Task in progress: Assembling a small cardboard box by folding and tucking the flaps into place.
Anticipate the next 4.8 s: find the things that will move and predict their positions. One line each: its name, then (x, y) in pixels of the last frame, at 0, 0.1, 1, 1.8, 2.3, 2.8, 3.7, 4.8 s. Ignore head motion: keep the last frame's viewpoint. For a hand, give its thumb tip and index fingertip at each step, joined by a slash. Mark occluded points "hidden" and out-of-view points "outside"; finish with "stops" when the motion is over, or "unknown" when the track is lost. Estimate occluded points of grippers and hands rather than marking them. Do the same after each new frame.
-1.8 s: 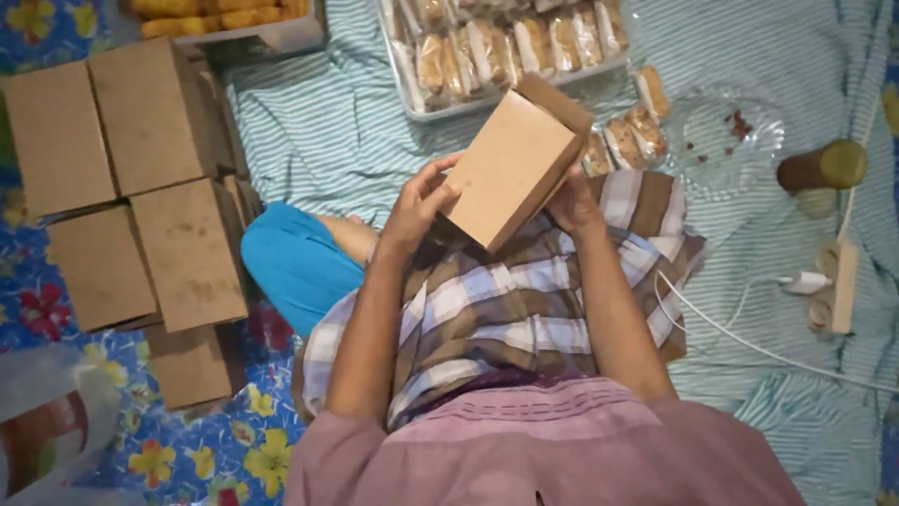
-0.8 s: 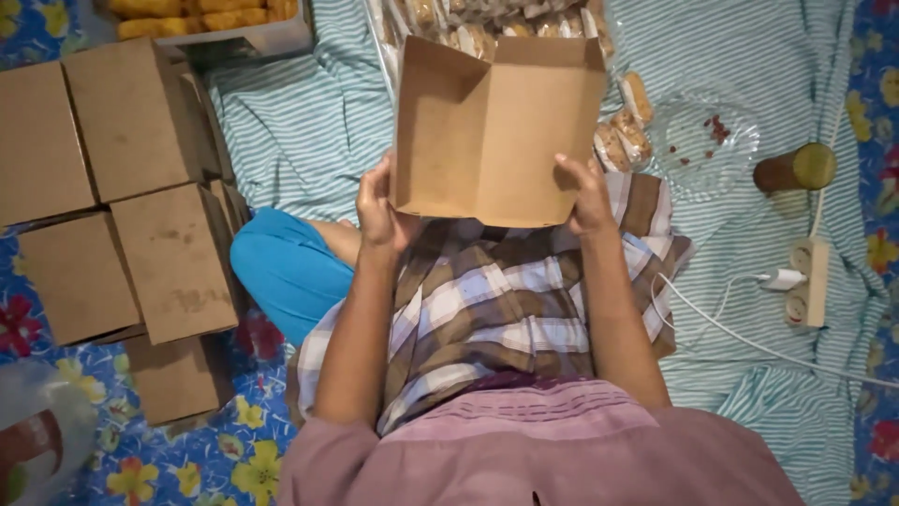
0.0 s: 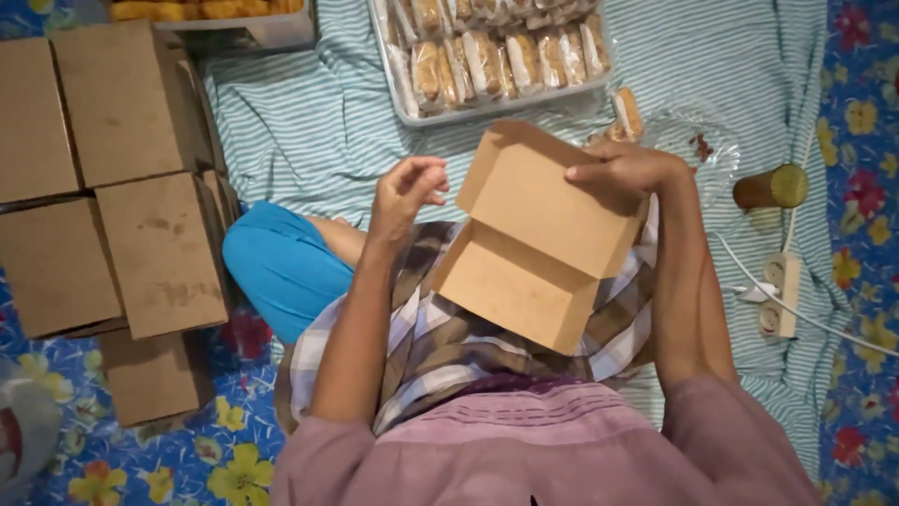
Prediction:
small brown cardboard box: (537, 236) (528, 240) (521, 263) (512, 249) (513, 251) (516, 249) stops
left hand: (440, 171)/(442, 163) (457, 178)/(449, 156) (459, 193)/(459, 190) (450, 194)/(449, 197) (448, 196)/(453, 203) (453, 196)/(454, 194) (469, 203)/(465, 198) (466, 198)/(463, 197)
right hand: (565, 181)/(562, 182) (552, 191)/(553, 189) (473, 187)/(471, 200) (478, 198)/(483, 205) (495, 202)/(497, 207) (476, 203)/(483, 202) (476, 207)/(482, 208) (472, 208)/(480, 211)

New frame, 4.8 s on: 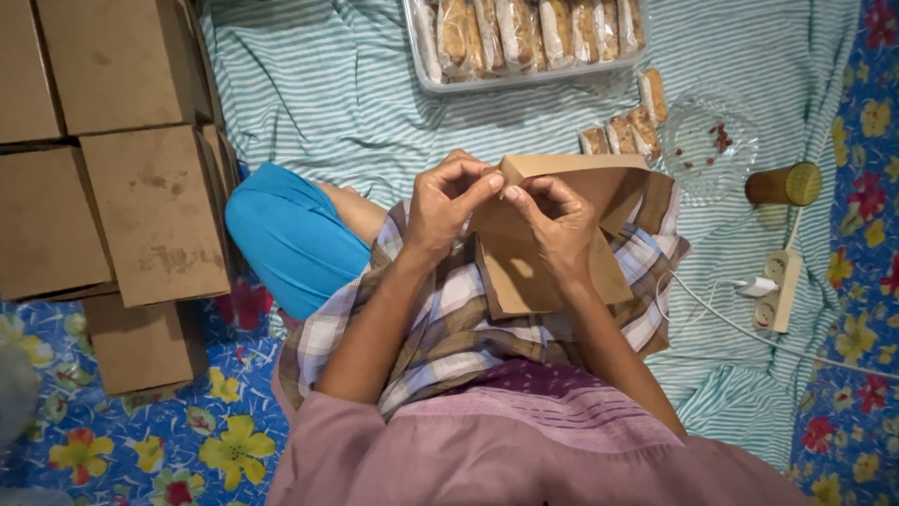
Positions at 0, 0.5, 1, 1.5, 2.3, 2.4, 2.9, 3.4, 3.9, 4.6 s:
left hand: (504, 177)/(499, 176) (507, 182)/(502, 176) (508, 183)/(501, 176) (506, 190)/(499, 176) (515, 192)/(505, 189) (518, 193)/(508, 188) (512, 190)/(503, 193) (507, 191)/(497, 202) (508, 191)/(500, 201) (492, 174)/(500, 170)

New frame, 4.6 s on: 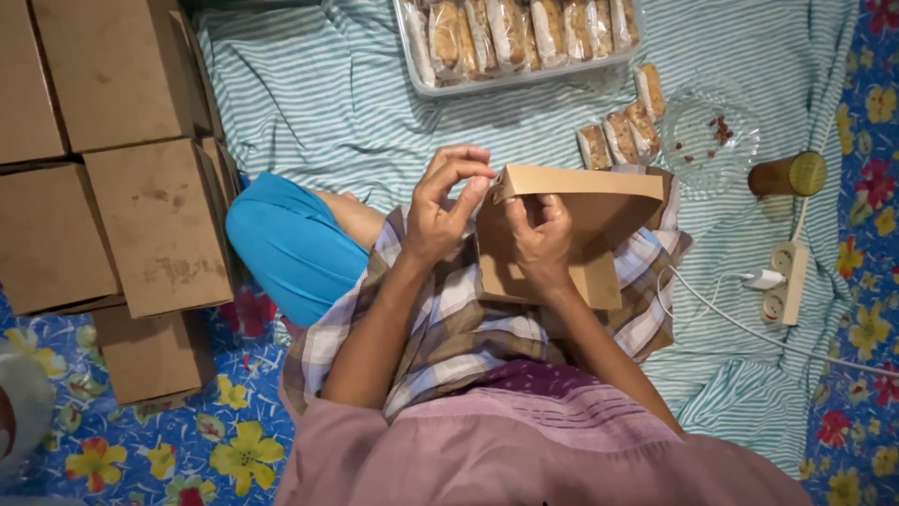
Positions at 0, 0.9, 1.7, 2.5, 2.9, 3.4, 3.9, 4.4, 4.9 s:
small brown cardboard box: (566, 235) (566, 232) (563, 230) (565, 232) (563, 235) (569, 228) (605, 246) stops
left hand: (483, 176)/(491, 171) (505, 203)/(509, 185) (512, 206)/(499, 179) (499, 193)/(490, 199) (492, 195)/(484, 204) (493, 194)/(497, 183) (640, 211)/(642, 164) (634, 210)/(633, 183) (622, 211)/(618, 190)
right hand: (502, 196)/(513, 186) (514, 192)/(524, 183) (518, 191)/(518, 191) (502, 191)/(508, 191) (504, 199)/(512, 189) (520, 188)/(525, 179) (619, 202)/(615, 181) (607, 199)/(605, 180) (598, 199)/(604, 186)

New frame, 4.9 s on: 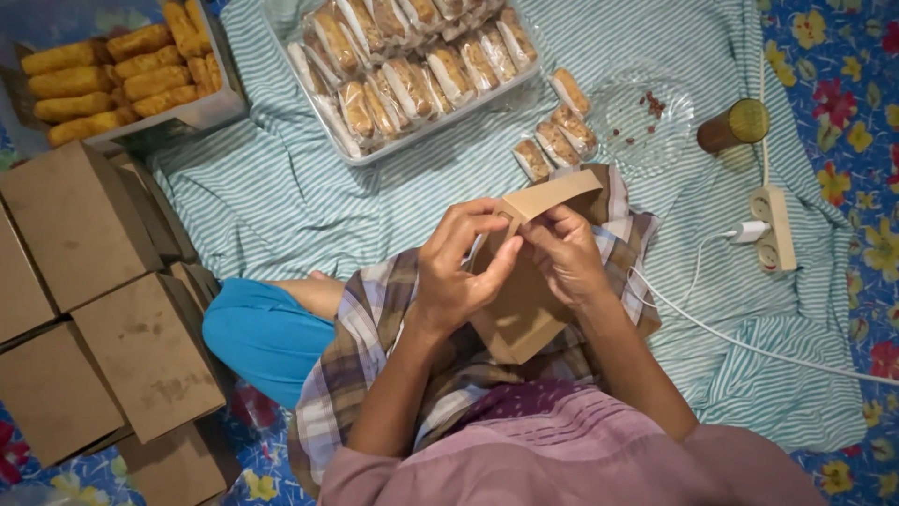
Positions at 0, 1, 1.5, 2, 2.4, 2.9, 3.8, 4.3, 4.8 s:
left hand: (519, 239)/(507, 222) (488, 220)/(485, 220) (479, 217)/(478, 219) (480, 220)/(479, 221) (495, 227)/(488, 226) (517, 247)/(504, 231) (520, 251)/(516, 234) (523, 257)/(511, 232) (523, 250)/(516, 245)
right hand: (522, 221)/(526, 206) (538, 209)/(528, 210) (530, 213)/(527, 217) (526, 226)/(542, 212) (533, 203)/(536, 197) (525, 229)/(513, 224) (550, 239)/(549, 241) (549, 232)/(539, 229) (552, 229)/(546, 234)

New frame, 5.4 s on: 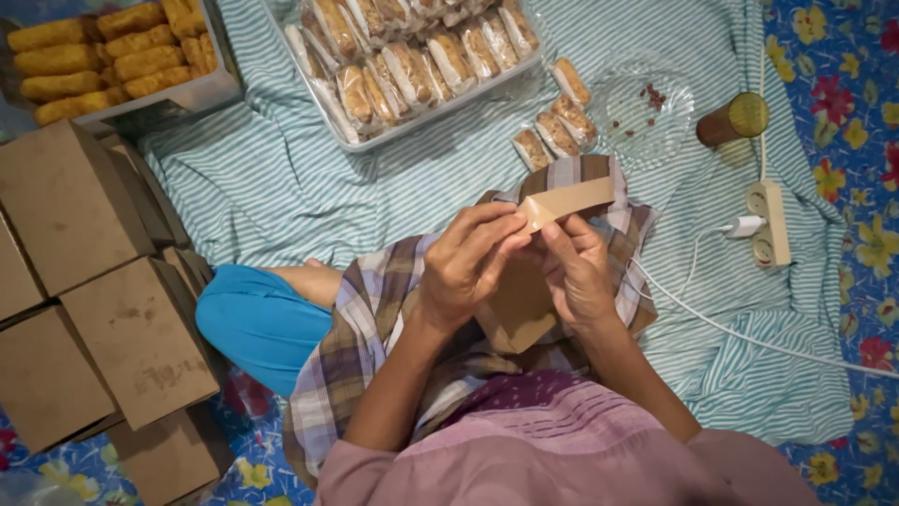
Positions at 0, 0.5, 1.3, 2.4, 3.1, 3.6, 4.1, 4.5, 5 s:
left hand: (520, 236)/(526, 218) (523, 224)/(531, 216) (524, 222)/(530, 216) (522, 216)/(527, 215) (516, 235)/(525, 229) (507, 227)/(518, 224) (531, 235)/(514, 222) (523, 239)/(512, 222) (528, 227)/(530, 219)
right hand: (548, 223)/(539, 217) (545, 231)/(548, 220) (547, 228)/(550, 213) (544, 226)/(545, 197) (546, 236)/(545, 202) (549, 235)/(544, 202) (538, 237)/(541, 205) (529, 234)/(540, 210) (529, 238)/(532, 224)

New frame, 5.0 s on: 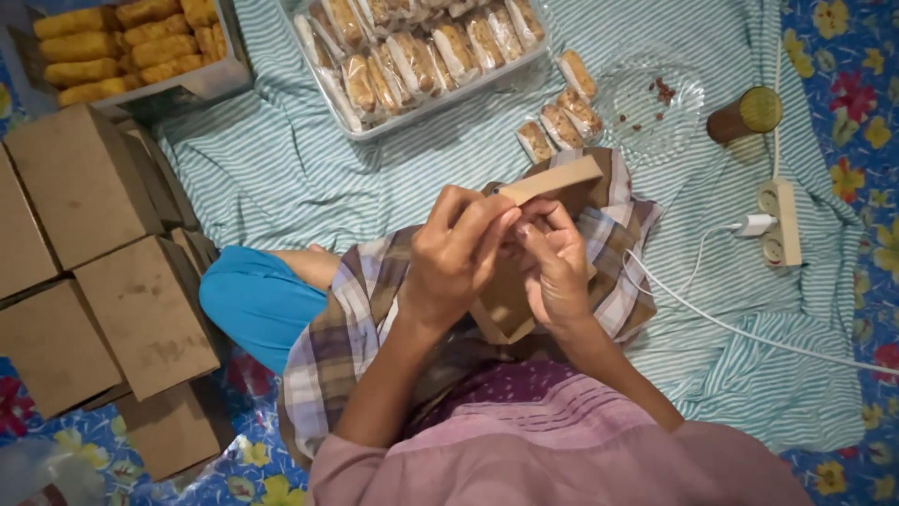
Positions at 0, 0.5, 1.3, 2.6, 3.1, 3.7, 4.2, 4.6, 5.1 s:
small brown cardboard box: (534, 247) (525, 240) (487, 223) (511, 205) (516, 195) (528, 196) (541, 199) (549, 199) (553, 201)
left hand: (511, 213)/(513, 205) (511, 277)/(529, 271) (494, 252)/(483, 254) (552, 247)/(550, 247) (560, 239)/(555, 236) (571, 241)/(569, 236) (598, 250)/(595, 240) (590, 256)/(600, 232) (590, 256)/(607, 231)
right hand: (519, 227)/(523, 214) (532, 230)/(548, 216) (501, 275)/(506, 246) (565, 263)/(569, 257) (570, 248)/(570, 243) (584, 249)/(591, 242) (599, 248)/(612, 240) (604, 251)/(619, 246) (611, 253)/(625, 251)

